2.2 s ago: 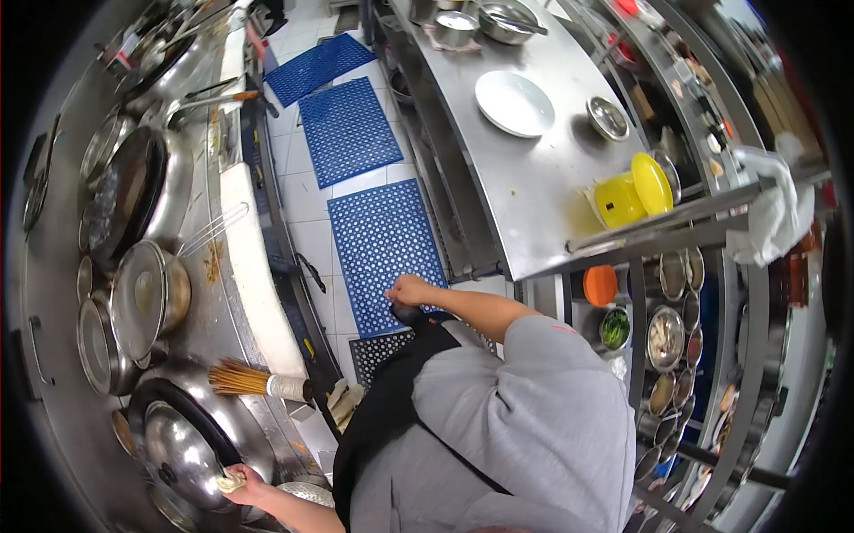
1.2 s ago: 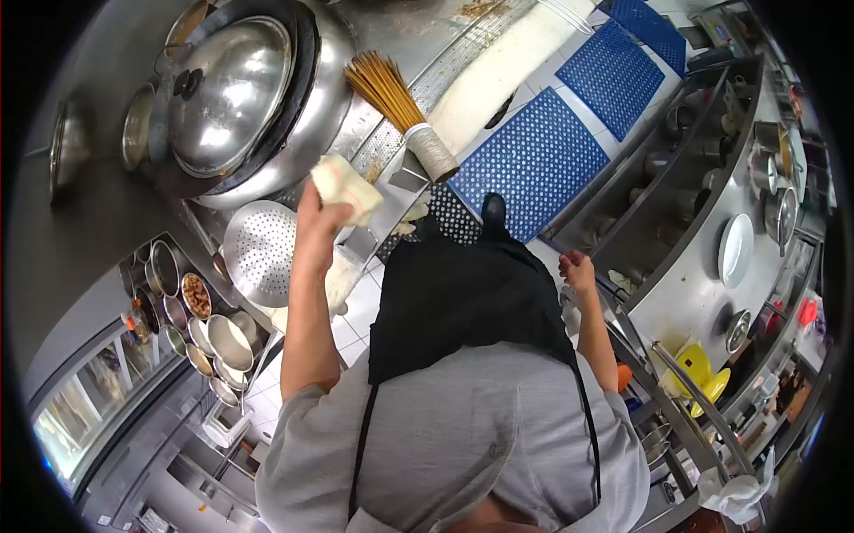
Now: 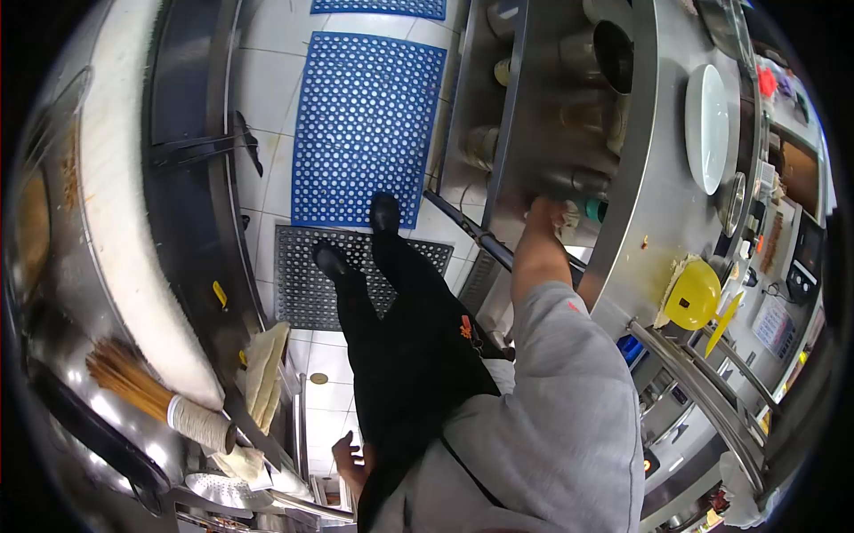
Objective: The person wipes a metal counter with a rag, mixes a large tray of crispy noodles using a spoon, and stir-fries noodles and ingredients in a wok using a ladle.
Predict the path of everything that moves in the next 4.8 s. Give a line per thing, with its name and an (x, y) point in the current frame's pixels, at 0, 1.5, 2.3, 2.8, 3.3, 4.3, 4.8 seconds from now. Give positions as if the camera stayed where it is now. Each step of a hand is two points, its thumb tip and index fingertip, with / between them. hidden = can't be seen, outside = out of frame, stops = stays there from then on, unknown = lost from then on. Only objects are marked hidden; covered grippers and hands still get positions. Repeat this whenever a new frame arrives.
pale green wiping rag: (567, 217) (726, 326) (747, 245) (712, 235) (711, 258) (708, 258) (715, 248)
white oval plate: (706, 129) (706, 129) (706, 129) (708, 130) (707, 134) (704, 133) (683, 108)
small steel bowl: (733, 203) (733, 203) (733, 203) (733, 203) (733, 203) (734, 227) (730, 225)
left hand: (365, 446)/(347, 434) (472, 347)/(476, 323) (607, 341)/(601, 328) (705, 130)/(687, 116) (699, 134)/(686, 118) (703, 132)/(684, 107) (676, 111)/(653, 68)
right hand: (550, 203)/(563, 209) (756, 333)/(758, 306) (765, 259)/(759, 258) (701, 221)/(702, 216) (679, 247)/(686, 239) (728, 213)/(726, 214) (696, 247)/(707, 240)

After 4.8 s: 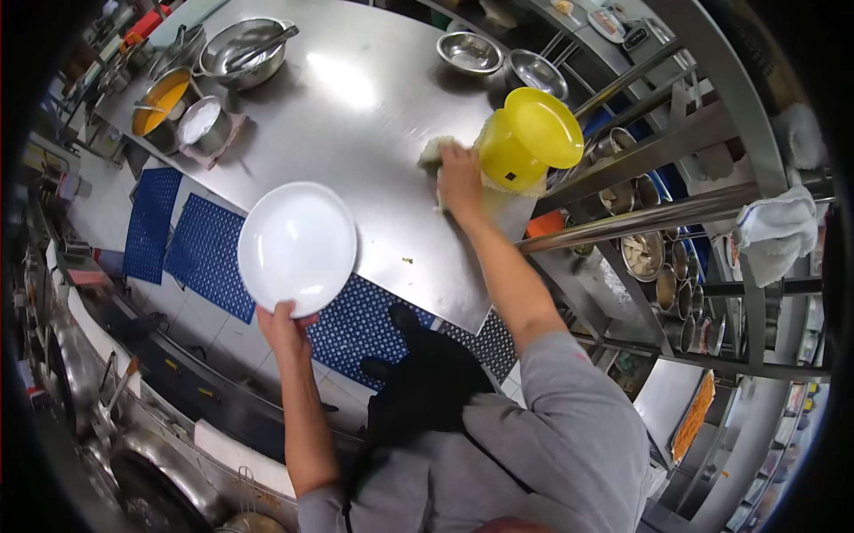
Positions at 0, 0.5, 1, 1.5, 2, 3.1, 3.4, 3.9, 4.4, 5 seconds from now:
pale green wiping rag: (438, 157) (369, 238) (319, 295) (360, 183) (351, 125) (209, 227) (300, 152) (288, 275) (406, 295) (368, 369)
white oval plate: (298, 249) (224, 360) (206, 390) (219, 410) (224, 406) (240, 420) (250, 434) (214, 293) (326, 182) (329, 180)
left hand: (290, 300)/(277, 281) (244, 409)/(233, 393) (230, 440)/(214, 421) (247, 455)/(228, 438) (254, 456)/(236, 444) (269, 465)/(254, 454) (277, 478)/(263, 467) (225, 347)/(213, 328) (316, 222)/(310, 210) (298, 365)/(296, 355)
right hand: (447, 163)/(444, 144) (396, 228)/(381, 217) (336, 292)/(320, 284) (381, 187)/(371, 168) (362, 111)/(353, 98) (232, 227)/(218, 231) (311, 132)/(303, 122) (322, 269)/(309, 274) (426, 289)/(409, 269) (364, 359)/(362, 358)

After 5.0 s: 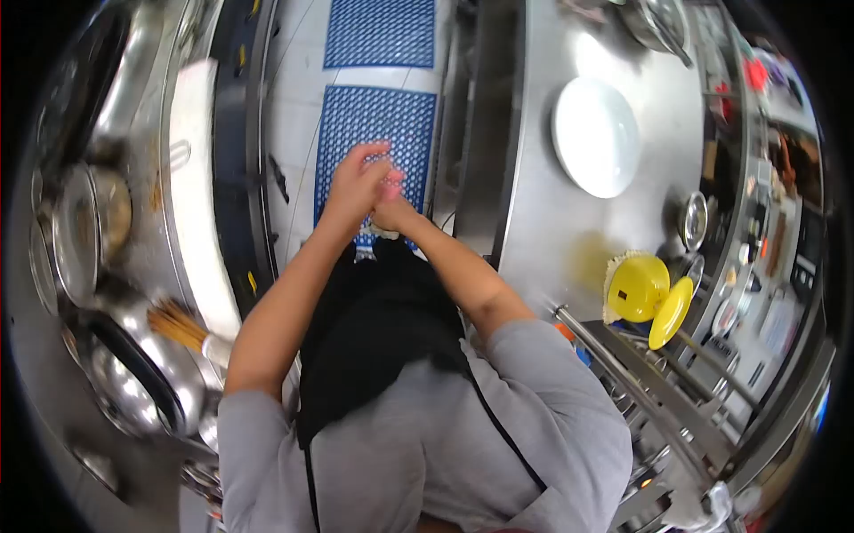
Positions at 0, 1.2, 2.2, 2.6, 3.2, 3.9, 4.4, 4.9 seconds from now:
pale green wiping rag: (383, 229) (445, 246) hidden hidden hidden hidden hidden hidden
left hand: (387, 159)/(388, 149) (329, 365)/(332, 354) (356, 421)/(366, 419) (355, 420)/(358, 416) (405, 416)/(402, 411) (395, 443)/(389, 439) (384, 465)/(380, 458) (365, 483)/(361, 477)
right hand: (373, 212)/(372, 209) (336, 330)/(339, 318) (321, 327)/(316, 317) (274, 365)/(267, 348) (324, 328)/(326, 322) (326, 380)/(332, 381) (305, 501)/(309, 497) (222, 487)/(221, 485)

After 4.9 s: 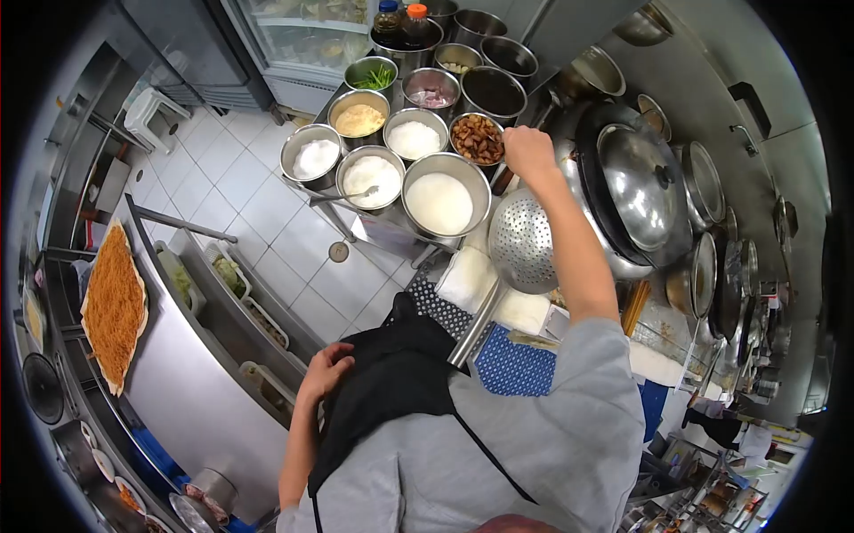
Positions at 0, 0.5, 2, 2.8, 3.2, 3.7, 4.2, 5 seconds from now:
metal spoon: hidden (513, 150) (138, 260) (104, 325) (103, 337) (94, 339) (88, 333) (87, 299)
left hand: (350, 360)/(350, 349) (333, 319)/(336, 308) (166, 355)/(164, 350) (134, 351)/(134, 359) (131, 356)/(132, 364) (135, 388)/(134, 392) stops
right hand: (514, 146)/(512, 145) (524, 165)/(526, 161) (159, 236)/(142, 241) (107, 313)/(108, 313) (103, 326)/(105, 326) (94, 321)/(94, 320) (85, 320)/(84, 318) (89, 294)/(88, 292)

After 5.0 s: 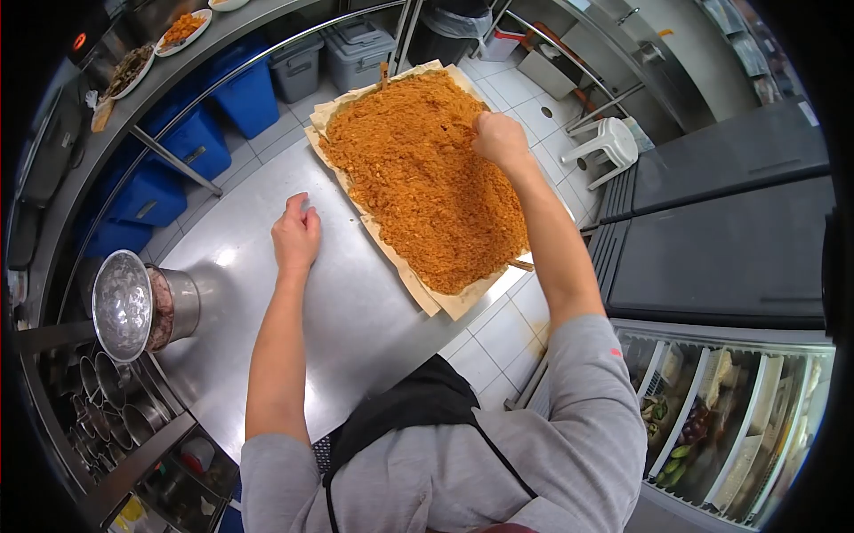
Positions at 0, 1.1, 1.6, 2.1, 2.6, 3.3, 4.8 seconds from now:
metal spoon: (474, 127) (420, 130) (464, 157) (483, 168) (458, 138) (515, 187) (485, 254)
right hand: (481, 139)/(484, 132) (447, 148)/(444, 138) (481, 166)/(475, 160) (510, 193)/(505, 187) (478, 150)/(469, 142) (537, 203)/(528, 195) (524, 254)/(513, 250)

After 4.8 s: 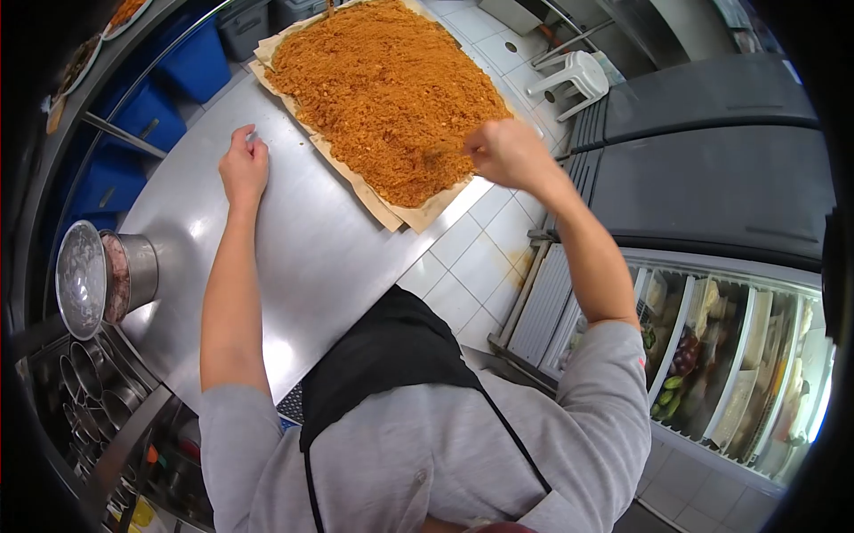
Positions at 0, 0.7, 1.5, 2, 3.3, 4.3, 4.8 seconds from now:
metal spoon: (444, 156) (380, 124) (346, 58) (423, 46) (413, 82) (422, 44) (400, 52)
right hand: (488, 153)/(475, 150) (417, 139)/(410, 133) (376, 64)/(376, 57) (452, 58)/(448, 51) (446, 92)/(436, 89) (449, 62)/(444, 55) (440, 58)/(435, 49)

